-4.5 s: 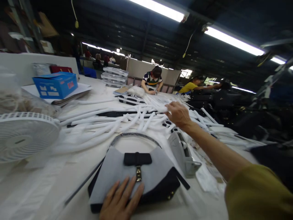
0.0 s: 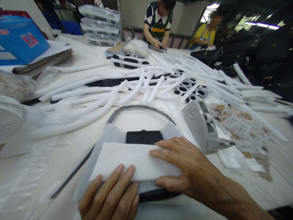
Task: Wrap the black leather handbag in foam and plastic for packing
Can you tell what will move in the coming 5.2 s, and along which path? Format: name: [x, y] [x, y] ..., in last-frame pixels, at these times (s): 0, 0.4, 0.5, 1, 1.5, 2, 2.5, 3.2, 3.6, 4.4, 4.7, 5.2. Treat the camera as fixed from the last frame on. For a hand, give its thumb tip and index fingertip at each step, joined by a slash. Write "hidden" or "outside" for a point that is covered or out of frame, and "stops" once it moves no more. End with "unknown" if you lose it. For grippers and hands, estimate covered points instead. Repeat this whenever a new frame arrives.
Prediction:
black leather handbag: [137, 162] [137, 162] [137, 162] [137, 162] [137, 162] [137, 162] [137, 162] [142, 165] [142, 166] [144, 163] stops
folded white foam sheet: [135, 162] [133, 166] [138, 167] [141, 166] [142, 165] [142, 165] [142, 165] [148, 167] [144, 166] [143, 176] [143, 176] [141, 172]
white foam tube: [146, 211] [146, 211] [146, 211] [146, 211] [146, 211] outside outside [165, 207] [167, 215] outside stops
left hand: [131, 191]/[137, 183] [132, 190]/[138, 187] [133, 188]/[137, 184] [135, 193]/[142, 184] [148, 211]/[147, 180] [145, 201]/[151, 181] [144, 187]/[152, 176] [150, 196]/[154, 179] [148, 194]/[157, 173] [137, 193]/[154, 175] [138, 193]/[154, 174] [143, 188]/[154, 171]
right hand: [158, 182]/[152, 156] [156, 177]/[147, 163] [160, 177]/[146, 166] [151, 186]/[143, 169] outside/[147, 207] outside outside [135, 207]/[135, 210] [152, 205]/[151, 199] outside [170, 186]/[159, 174] [166, 184]/[156, 169]

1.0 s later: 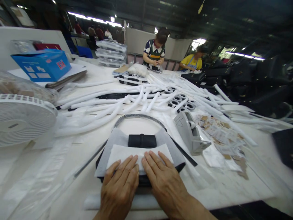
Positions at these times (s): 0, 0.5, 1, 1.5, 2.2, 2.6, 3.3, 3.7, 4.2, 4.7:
white foam tube: [140, 202] [140, 202] [138, 208] outside [157, 186] [158, 189] [107, 190] stops
left hand: [135, 172]/[140, 167] [144, 182]/[144, 164] [142, 179]/[147, 166] [142, 175]/[148, 166] [146, 177]/[149, 166] [144, 178]/[151, 162] [136, 178]/[149, 165] [137, 177]/[149, 163] [141, 173]/[149, 161] [143, 180]/[150, 164]
right hand: [147, 173]/[141, 160] [152, 192]/[143, 177] [151, 219]/[148, 207] outside [135, 187]/[134, 190] [147, 185]/[147, 185] [150, 208]/[147, 202] [161, 172]/[153, 161] [159, 172]/[151, 161] [158, 170]/[152, 162]

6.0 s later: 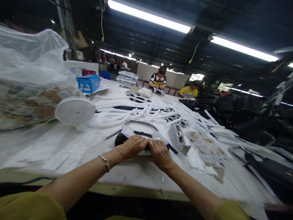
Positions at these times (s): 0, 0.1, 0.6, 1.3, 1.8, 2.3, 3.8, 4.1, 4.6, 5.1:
folded white foam sheet: [141, 137] [142, 137] [142, 139] [142, 134] [141, 131] [143, 132] [143, 135] [141, 134] [140, 136] [140, 138]
white foam tube: [144, 153] [143, 152] [138, 151] [136, 145] [137, 137] [138, 139] [142, 144] [141, 144] [139, 145] [136, 146]
left hand: [142, 144]/[146, 144] [142, 145]/[145, 145] [142, 149]/[144, 147] [143, 145]/[145, 138] [143, 138]/[145, 137] [145, 140]/[145, 140] [143, 140]/[144, 141] [143, 141]/[144, 140] [144, 143]/[145, 142] [144, 143]/[145, 140]
right hand: [152, 149]/[148, 140] [152, 149]/[148, 142] [150, 151]/[149, 147] [147, 146]/[143, 135] [151, 143]/[148, 134] [155, 143]/[149, 139] [150, 148]/[150, 137] [148, 147]/[146, 140] [147, 148]/[145, 139] [150, 146]/[145, 141]

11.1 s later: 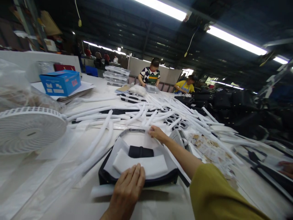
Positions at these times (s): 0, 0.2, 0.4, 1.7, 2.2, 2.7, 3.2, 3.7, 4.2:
clear plastic strip: [157, 147] [154, 137] [162, 141] [163, 204] [157, 193] [157, 163] [172, 161] [178, 186] [171, 208]
left hand: [138, 179]/[144, 169] [139, 179]/[145, 169] [139, 180]/[145, 169] [140, 189]/[153, 179] [143, 205]/[156, 184] [150, 162]/[157, 162] [170, 159]/[172, 164] [166, 183]/[172, 176] [162, 207]/[169, 190]
right hand: [147, 130]/[147, 131] [158, 118]/[160, 120] [164, 133]/[164, 133] outside [164, 181]/[158, 174] [166, 182]/[159, 173] [166, 182]/[159, 176] [165, 182]/[163, 175] [170, 177]/[166, 180]

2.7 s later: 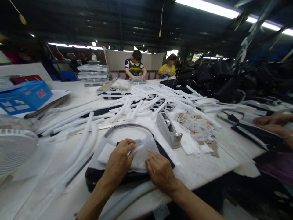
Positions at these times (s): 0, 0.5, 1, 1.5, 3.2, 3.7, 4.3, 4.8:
black leather handbag: [126, 160] [126, 160] [126, 160] [126, 160] hidden hidden [116, 158] [118, 158]
folded white foam sheet: [125, 156] [125, 156] [125, 156] [125, 156] hidden hidden [116, 156] [118, 158]
clear plastic strip: [139, 150] [154, 144] [160, 164] [155, 183] hidden hidden [145, 169] [148, 177]
left hand: [131, 151]/[139, 149] [151, 143]/[153, 147] [147, 164]/[153, 157] [147, 185]/[152, 170] unknown
right hand: [149, 164]/[143, 158] [149, 164]/[144, 161] [149, 163]/[147, 158] [153, 158]/[150, 161] unknown

